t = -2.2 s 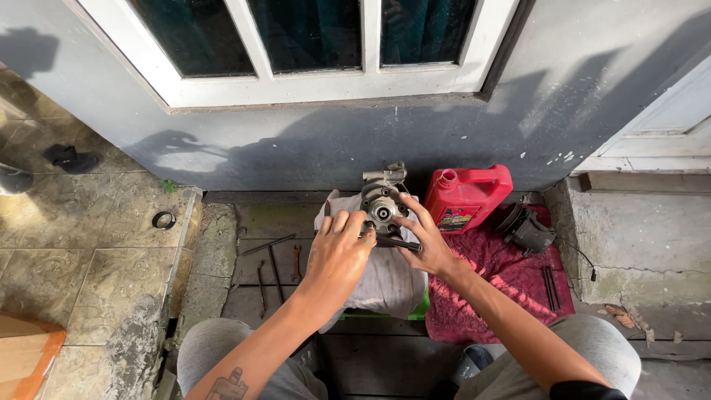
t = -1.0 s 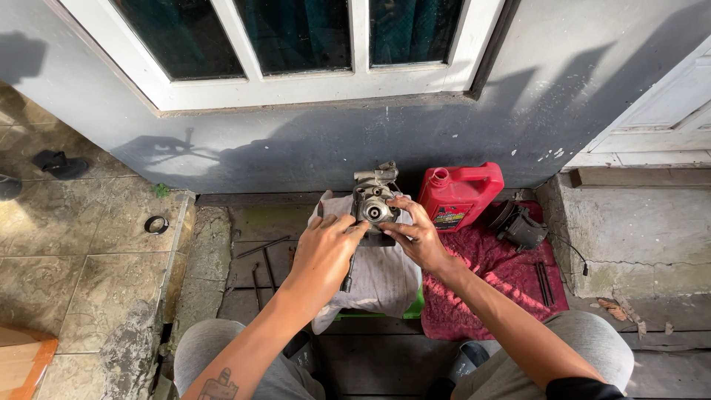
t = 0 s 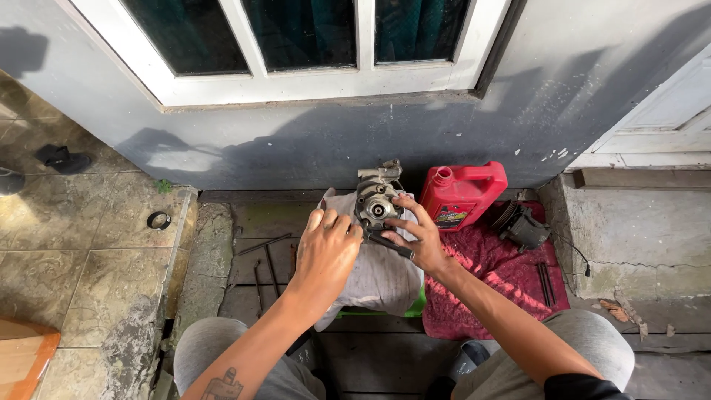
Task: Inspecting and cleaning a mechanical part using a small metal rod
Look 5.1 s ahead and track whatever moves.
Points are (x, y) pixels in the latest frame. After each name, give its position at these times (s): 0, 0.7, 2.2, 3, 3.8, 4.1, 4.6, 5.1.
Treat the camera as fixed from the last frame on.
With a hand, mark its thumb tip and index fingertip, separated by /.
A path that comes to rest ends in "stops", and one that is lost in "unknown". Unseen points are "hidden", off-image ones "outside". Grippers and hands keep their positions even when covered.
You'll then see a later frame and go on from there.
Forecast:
left hand: (360, 238)/(353, 234) (360, 237)/(371, 232) (372, 238)/(367, 230) (361, 240)/(377, 225) (356, 239)/(363, 224) (360, 236)/(357, 228) (368, 237)/(362, 233) (363, 238)/(369, 235)

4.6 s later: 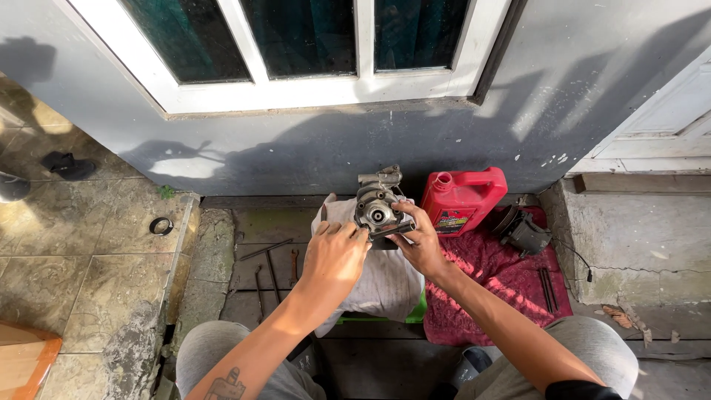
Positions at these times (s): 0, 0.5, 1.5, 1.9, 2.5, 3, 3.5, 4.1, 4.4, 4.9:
left hand: (369, 244)/(363, 240) (363, 245)/(370, 242) (361, 239)/(362, 233) (365, 240)/(361, 230) (350, 247)/(373, 234) (346, 247)/(370, 232) (350, 245)/(370, 233) (355, 239)/(364, 231) (359, 234)/(358, 233) (362, 242)/(373, 235)

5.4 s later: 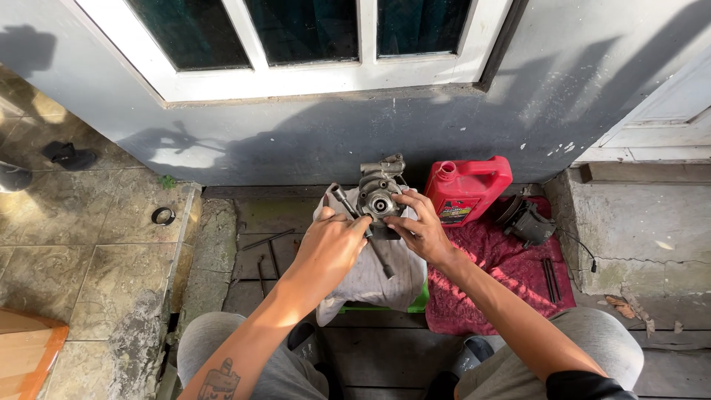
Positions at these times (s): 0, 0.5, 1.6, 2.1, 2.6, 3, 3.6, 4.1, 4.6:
left hand: (359, 239)/(367, 221) (371, 231)/(367, 223) (354, 233)/(375, 214) (366, 233)/(355, 226) (364, 229)/(374, 217) (359, 236)/(359, 216) (370, 230)/(361, 228) (365, 223)/(366, 215) (354, 239)/(362, 217)
right hand: (389, 222)/(386, 218) (387, 224)/(386, 219) (392, 220)/(390, 215) (388, 220)/(385, 216) (392, 220)/(383, 217) (390, 221)/(386, 215) (374, 227)/(377, 212) (370, 219)/(371, 212) (376, 225)/(393, 184)

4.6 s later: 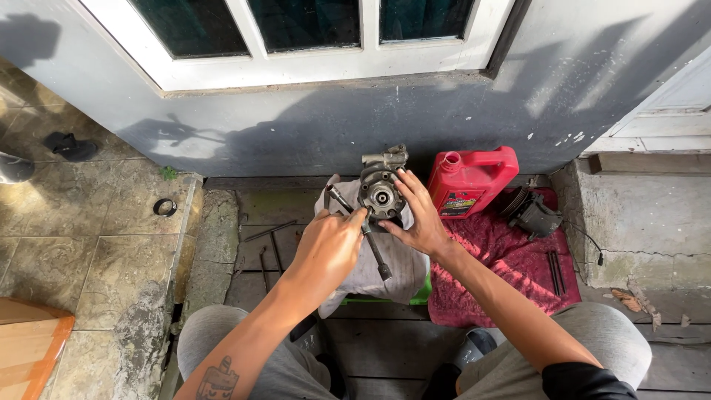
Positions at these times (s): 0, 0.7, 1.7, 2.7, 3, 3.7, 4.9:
left hand: (355, 236)/(364, 213) (368, 228)/(356, 225) (361, 224)/(374, 222) (369, 231)/(387, 205) (362, 240)/(374, 231) (373, 239)/(366, 227) (364, 234)/(349, 238)
right hand: (378, 221)/(396, 179) (375, 226)/(393, 178) (369, 217)/(369, 208) (375, 225)/(385, 179) stops

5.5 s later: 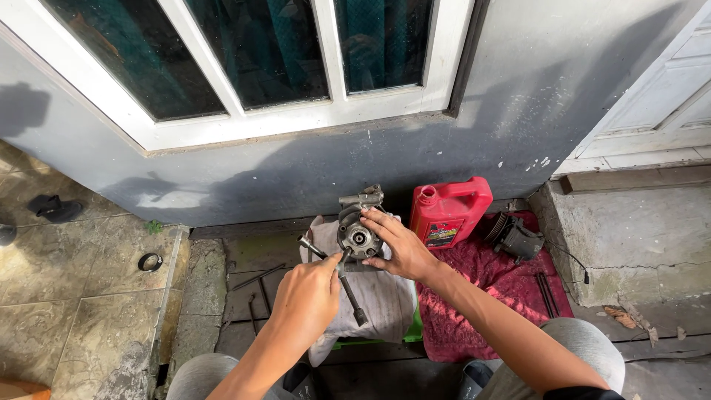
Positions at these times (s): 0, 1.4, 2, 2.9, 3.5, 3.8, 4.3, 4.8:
left hand: (332, 276)/(338, 253) (324, 280)/(335, 249) (348, 266)/(334, 254) (345, 270)/(329, 272) (348, 261)/(342, 263) (339, 275)/(345, 258) (349, 263)/(334, 261) (343, 255)/(299, 213)

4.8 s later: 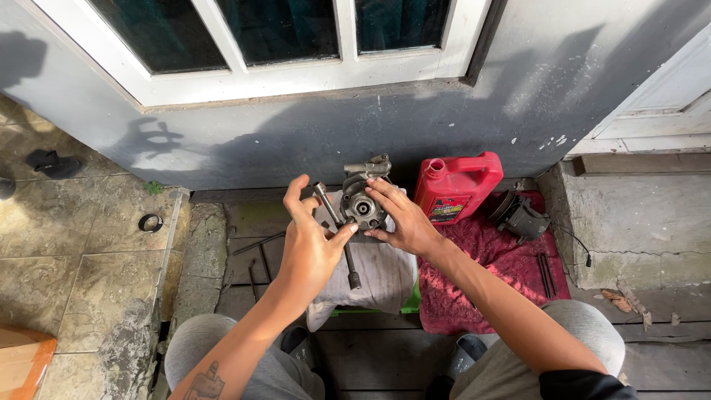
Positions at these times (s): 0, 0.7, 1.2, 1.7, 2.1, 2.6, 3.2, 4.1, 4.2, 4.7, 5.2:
Y-shaped socket wrench: (342, 233) (342, 233) (335, 231) (304, 220) (308, 240) (340, 253) stops
left hand: (347, 227)/(303, 181) (332, 241)/(334, 225) (328, 241)/(327, 230) (296, 231)/(295, 224) (306, 236)/(285, 253) (343, 254)/(328, 268) (341, 231)/(346, 219) (346, 226)/(346, 223) (344, 226)/(345, 222) stops

